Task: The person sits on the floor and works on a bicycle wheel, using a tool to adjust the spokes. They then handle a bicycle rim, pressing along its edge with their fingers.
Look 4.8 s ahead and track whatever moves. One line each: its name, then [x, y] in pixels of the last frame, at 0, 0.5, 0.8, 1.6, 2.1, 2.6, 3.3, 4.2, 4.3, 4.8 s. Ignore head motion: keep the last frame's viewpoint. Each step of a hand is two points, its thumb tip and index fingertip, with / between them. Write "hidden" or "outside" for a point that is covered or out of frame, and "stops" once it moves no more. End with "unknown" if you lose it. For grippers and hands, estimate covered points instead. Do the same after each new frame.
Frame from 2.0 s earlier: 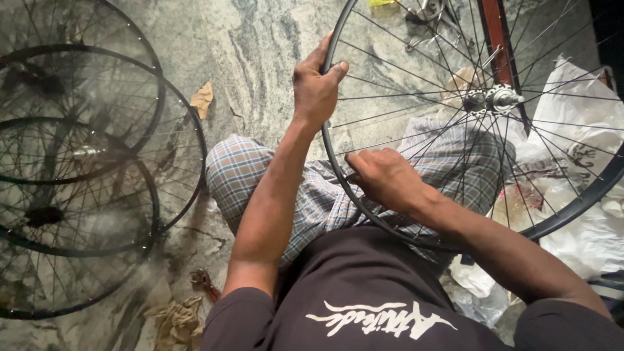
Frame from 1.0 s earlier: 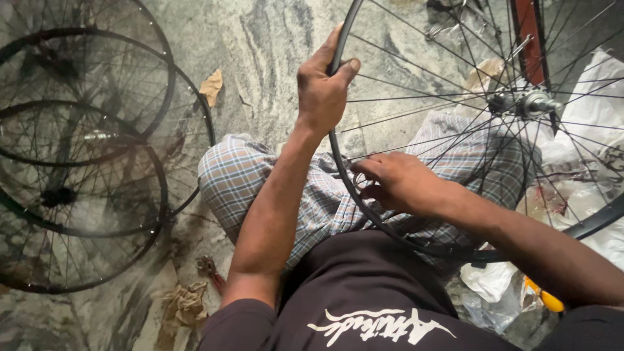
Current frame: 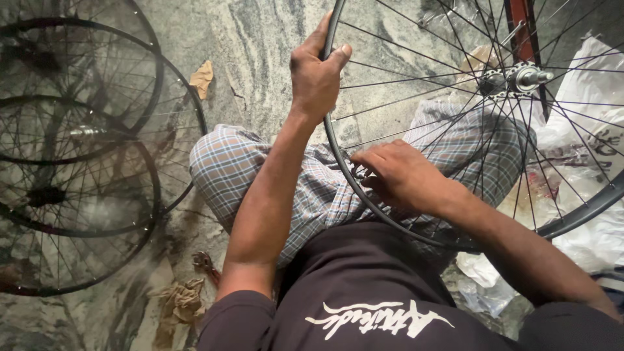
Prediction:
black bicycle wheel with silver hub: [505, 82] [503, 79] [508, 79] [501, 75] [499, 68] [500, 79] [504, 76] [505, 75] [505, 78] [500, 72]
small round metal spoke wrench: [359, 170] [375, 167] [359, 154] [353, 153] [350, 151] [347, 159] [347, 153] [345, 151] [358, 148] [356, 149]
right hand: [368, 182]/[356, 159] [374, 176]/[375, 167] [364, 153]/[362, 144] [354, 156]/[359, 142] [356, 144]/[355, 139] [348, 178]/[339, 154] [360, 147]/[351, 138] [356, 162]/[356, 154] [361, 155]/[360, 148] [355, 158]/[362, 146]

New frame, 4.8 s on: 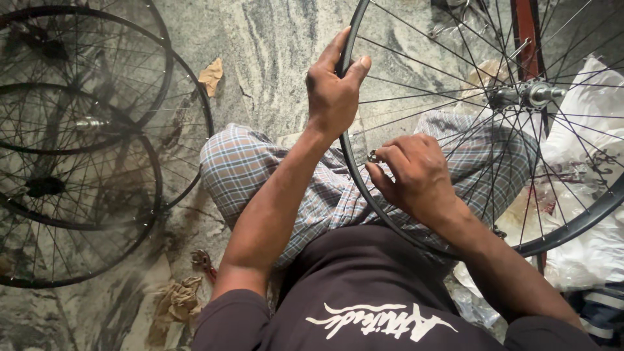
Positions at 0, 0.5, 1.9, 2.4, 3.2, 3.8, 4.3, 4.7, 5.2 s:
small round metal spoke wrench: [373, 157] [370, 156] [361, 162] [360, 162] [357, 163] [360, 160] [363, 159] [362, 162] [380, 158]
left hand: [365, 59]/[348, 26] [364, 58]/[347, 26] [360, 61]/[346, 32] [363, 63]/[348, 32] [359, 70]/[347, 40] [357, 69]/[345, 39] [358, 65]/[345, 33] [361, 66]/[347, 34] [362, 58]/[344, 23]
right hand: [371, 166]/[380, 155] [367, 166]/[379, 158] [373, 160]/[369, 151] [373, 162]/[368, 150] [360, 173]/[359, 170] [371, 162]/[366, 153] [363, 173]/[364, 156] [373, 160]/[371, 154] [384, 168]/[383, 153]

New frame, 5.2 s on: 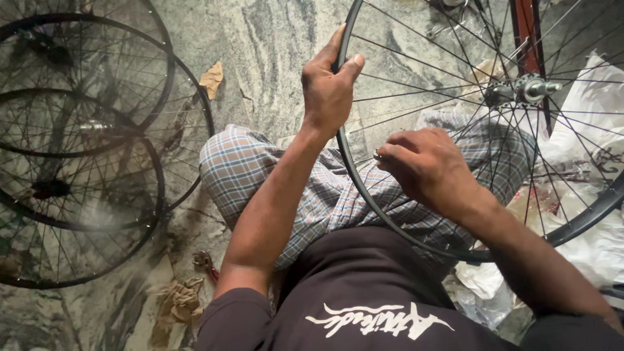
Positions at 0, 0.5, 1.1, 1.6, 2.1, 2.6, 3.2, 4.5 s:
small round metal spoke wrench: [378, 156] [368, 158] [366, 159] [364, 161] [360, 162] [355, 161] [352, 157] [358, 156]
left hand: [359, 56]/[341, 21] [360, 53]/[341, 17] [356, 57]/[338, 25] [356, 58]/[339, 24] [336, 47]/[339, 32] [350, 51]/[344, 27] [348, 56]/[341, 30] [353, 56]/[338, 27]
right hand: [383, 166]/[382, 151] [364, 165]/[369, 153] [363, 164]/[368, 153] [370, 168]/[366, 157] [367, 179]/[354, 151] [371, 176]/[370, 169] [361, 158]/[353, 152] [359, 174]/[352, 155]

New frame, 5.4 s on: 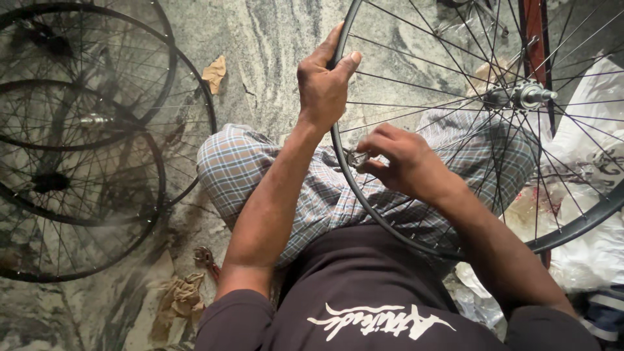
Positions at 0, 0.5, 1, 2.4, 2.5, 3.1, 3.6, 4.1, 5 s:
small round metal spoke wrench: [357, 159] [354, 158] [356, 158] [361, 154] [360, 154] [364, 158] [372, 153] [361, 163] [357, 159]
right hand: [367, 167]/[367, 152] [361, 175]/[357, 160] [366, 176]/[366, 165] [362, 162]/[371, 152] [360, 164]/[370, 155] [365, 164]/[371, 153] [377, 156]/[371, 150] [370, 170]/[372, 169] [358, 174]/[352, 152]

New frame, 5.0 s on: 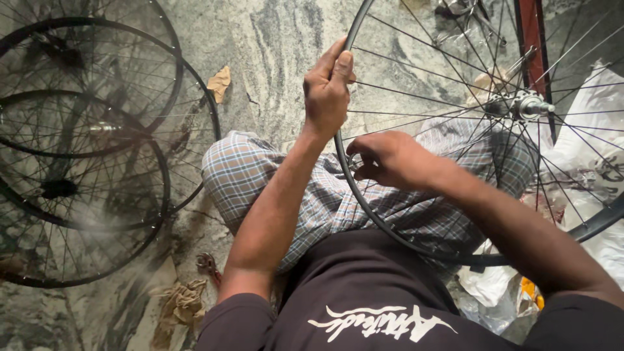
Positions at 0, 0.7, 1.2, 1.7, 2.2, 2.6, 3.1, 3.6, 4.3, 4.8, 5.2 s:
black bicycle wheel with silver hub: [509, 107] [503, 104] [499, 103] [496, 97] [499, 101] [500, 100] [503, 97] [499, 107] [500, 105] [507, 105] [506, 105]
left hand: [346, 55]/[346, 38] [332, 45]/[345, 35] [351, 58]/[344, 35] [350, 57]/[340, 28] [357, 54]/[344, 24] [354, 61]/[339, 32] [354, 62]/[343, 33] [357, 60]/[343, 28] stops
right hand: [358, 176]/[352, 155] [374, 165]/[367, 156] [356, 161]/[359, 155] [355, 158]/[359, 155] [360, 185]/[360, 175] [360, 171]/[357, 153] [366, 163]/[364, 157] [362, 189]/[357, 171] [356, 180]/[355, 165] [365, 182]/[362, 170] [359, 171]/[367, 162]

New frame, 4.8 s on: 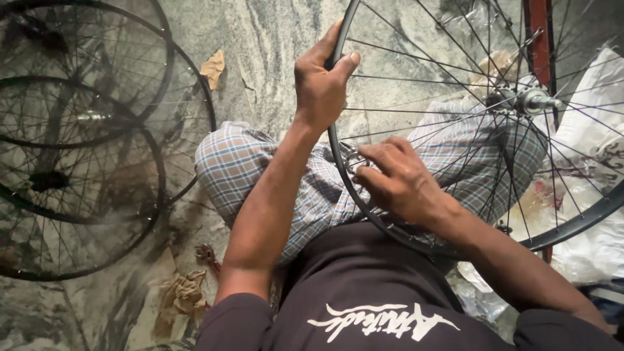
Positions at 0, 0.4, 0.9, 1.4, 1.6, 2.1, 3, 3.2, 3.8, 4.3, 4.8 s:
small round metal spoke wrench: [358, 164] [362, 158] [358, 159] [353, 159] [346, 156] [343, 160] [344, 143] [344, 145] [342, 154] [346, 157] [349, 148]
left hand: [356, 55]/[343, 20] [358, 53]/[344, 17] [356, 51]/[342, 16] [320, 36]/[338, 23] [318, 37]/[339, 21] [334, 45]/[337, 23] [354, 56]/[338, 19] [351, 58]/[333, 23] [349, 55]/[333, 21] stops
right hand: [366, 180]/[363, 169] [360, 169]/[369, 160] [356, 166]/[364, 157] [370, 168]/[354, 153] [357, 172]/[345, 160] [357, 157]/[354, 154] [348, 144]/[344, 138] [348, 159]/[351, 148] [353, 161]/[353, 146] [351, 169]/[344, 144] [354, 167]/[358, 159]

